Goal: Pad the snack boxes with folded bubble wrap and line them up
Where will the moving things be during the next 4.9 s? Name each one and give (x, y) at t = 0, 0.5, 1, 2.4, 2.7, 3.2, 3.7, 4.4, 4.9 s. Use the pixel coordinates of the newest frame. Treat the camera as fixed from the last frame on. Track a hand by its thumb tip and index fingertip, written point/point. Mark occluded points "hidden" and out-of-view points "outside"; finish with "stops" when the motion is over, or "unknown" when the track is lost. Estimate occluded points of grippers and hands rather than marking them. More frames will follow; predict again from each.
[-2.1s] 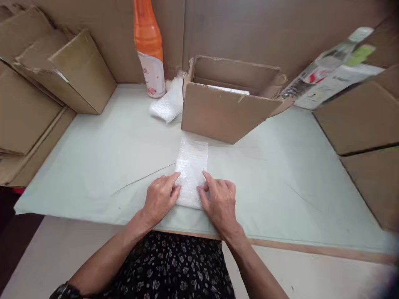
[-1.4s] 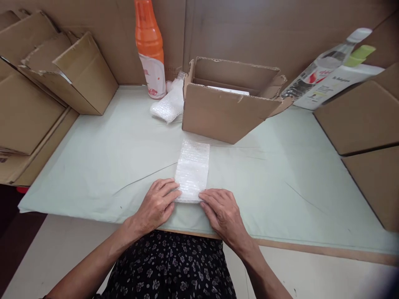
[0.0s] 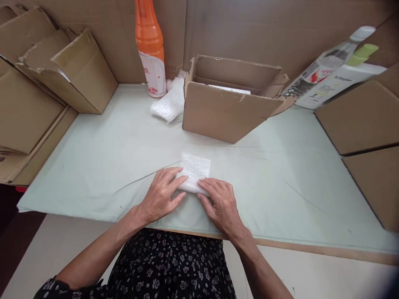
bubble wrap strip: (194, 174) (194, 180) (195, 183) (201, 193) (209, 194) (211, 193) (300, 200) (264, 127) (260, 132)
cardboard box with white carton: (231, 100) (231, 100) (231, 100) (231, 100) (231, 100) (234, 101) (233, 121) (220, 125) (219, 125)
left hand: (182, 190)/(188, 179) (182, 183)/(186, 175) (181, 185)/(178, 170) (197, 195)/(200, 167) (196, 138)/(207, 118) (209, 94)/(217, 88) (203, 148)/(215, 154) (202, 149)/(210, 158) (200, 150)/(210, 157)
right hand: (200, 192)/(197, 184) (200, 194)/(197, 180) (202, 193)/(201, 182) (209, 199)/(201, 192) (219, 196)/(213, 192) (223, 194)/(218, 189) (312, 203)/(316, 191) (252, 139)/(287, 143) (260, 130)/(265, 124)

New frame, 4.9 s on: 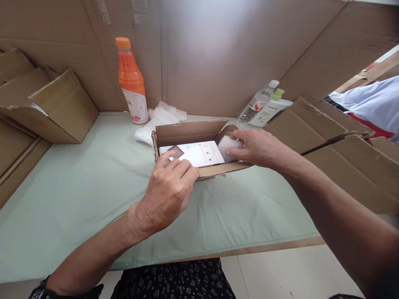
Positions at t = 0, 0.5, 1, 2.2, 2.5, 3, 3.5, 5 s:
bubble wrap strip: (229, 148) (154, 138) (36, 121) (36, 121) (36, 121) (36, 121) hidden hidden
cardboard box with white carton: (198, 151) (198, 151) (200, 152) (43, 162) (10, 158) (16, 157) stops
cardboard box with red snack packet: (355, 170) (355, 170) (355, 170) (355, 170) (355, 170) (355, 170) (355, 170) (346, 189)
left hand: (187, 174)/(195, 179) (188, 176)/(200, 175) (173, 177)/(162, 150) (53, 219)/(20, 208) (27, 210)/outside (42, 203)/(21, 195) (59, 209)/(58, 201) (194, 189)/(198, 176)

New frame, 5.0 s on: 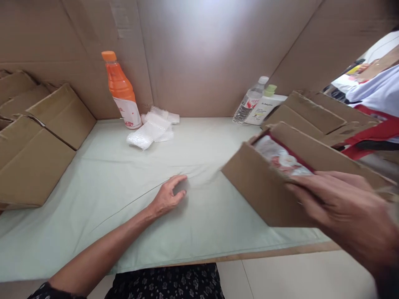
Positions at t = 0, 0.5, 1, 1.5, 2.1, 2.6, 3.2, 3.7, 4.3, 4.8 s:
cardboard box with red snack packet: (299, 176) (213, 159) (199, 148) (194, 137) (195, 134) (193, 135) (189, 135) stops
long bubble wrap strip: (152, 128) (152, 128) (152, 128) (152, 128) (150, 130) (146, 146) (158, 187) (169, 219) (157, 186) (169, 206)
small folded bubble wrap: (140, 140) (140, 140) (140, 140) (140, 140) (140, 140) (136, 139) (125, 157) (123, 139) stops
left hand: (183, 190)/(187, 177) (168, 183)/(172, 168) (161, 177)/(165, 166) (165, 175)/(160, 157) (152, 160)/(153, 152) (138, 172)/(138, 163) (162, 237)/(164, 237) (160, 285)/outside (140, 168)/(144, 167) (156, 177)/(160, 177)
right hand: (277, 184)/(278, 186) (259, 183)/(278, 163) (212, 177)/(217, 173) (208, 167)/(212, 162) (208, 162)/(210, 158) (209, 163)/(210, 156) (208, 166)/(209, 157) stops

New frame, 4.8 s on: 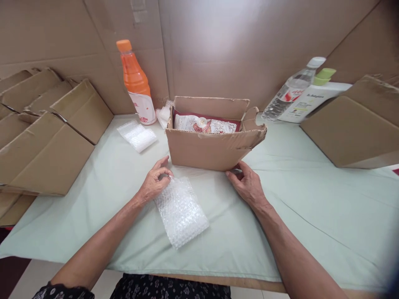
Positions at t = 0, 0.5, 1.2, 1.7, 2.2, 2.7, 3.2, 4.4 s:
long bubble wrap strip: (180, 212) (180, 214) (174, 224) (172, 226) (172, 231) (184, 223) (157, 236) (177, 192)
left hand: (167, 179)/(172, 179) (167, 184)/(168, 184) (158, 192)/(162, 191) (154, 188)/(162, 189) (159, 198)/(165, 195) (148, 207)/(150, 202) (142, 270)/(146, 256) (165, 197)/(161, 184)
right hand: (229, 172)/(228, 161) (226, 174)/(225, 162) (219, 179)/(218, 182) (190, 199)/(188, 196) (180, 204)/(180, 200) (231, 184)/(229, 182) (177, 176)/(174, 163) (185, 199)/(181, 192)

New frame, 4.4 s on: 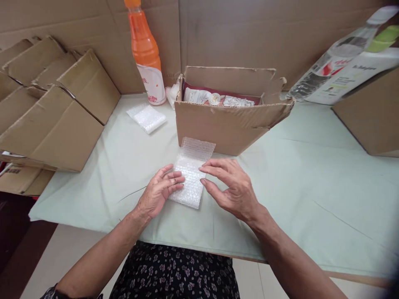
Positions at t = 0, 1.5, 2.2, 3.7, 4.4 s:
long bubble wrap strip: (191, 173) (188, 177) (188, 177) (191, 179) (191, 181)
left hand: (178, 177)/(173, 166) (175, 199)/(180, 200) (178, 204)/(183, 194) (178, 190)/(182, 183) (184, 199)/(186, 187)
right hand: (201, 180)/(196, 173) (196, 202)/(193, 199) (197, 203)/(191, 200) (203, 193)/(200, 187) (207, 191)/(206, 191)

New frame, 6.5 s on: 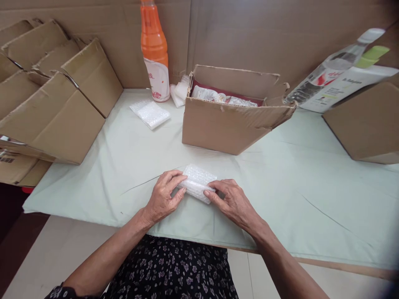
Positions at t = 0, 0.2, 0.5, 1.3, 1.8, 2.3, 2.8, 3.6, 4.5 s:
long bubble wrap strip: (198, 183) (199, 182) (200, 185) (199, 184) (197, 186) (195, 199) (194, 203) (203, 197) (216, 184)
left hand: (183, 187)/(188, 177) (186, 189)/(189, 177) (187, 192)/(191, 175) (186, 190)/(193, 179) (183, 190)/(188, 177) (187, 194)/(189, 178) (190, 198)/(194, 187) (194, 192)/(198, 188) (206, 118)/(215, 117)
right hand: (205, 189)/(206, 193) (211, 191)/(210, 190) (210, 191)/(211, 195) (206, 184)/(208, 181) (207, 188)/(205, 185) (204, 197)/(202, 197) (203, 197)/(196, 187) (208, 196)/(203, 178) (228, 186)/(226, 181)

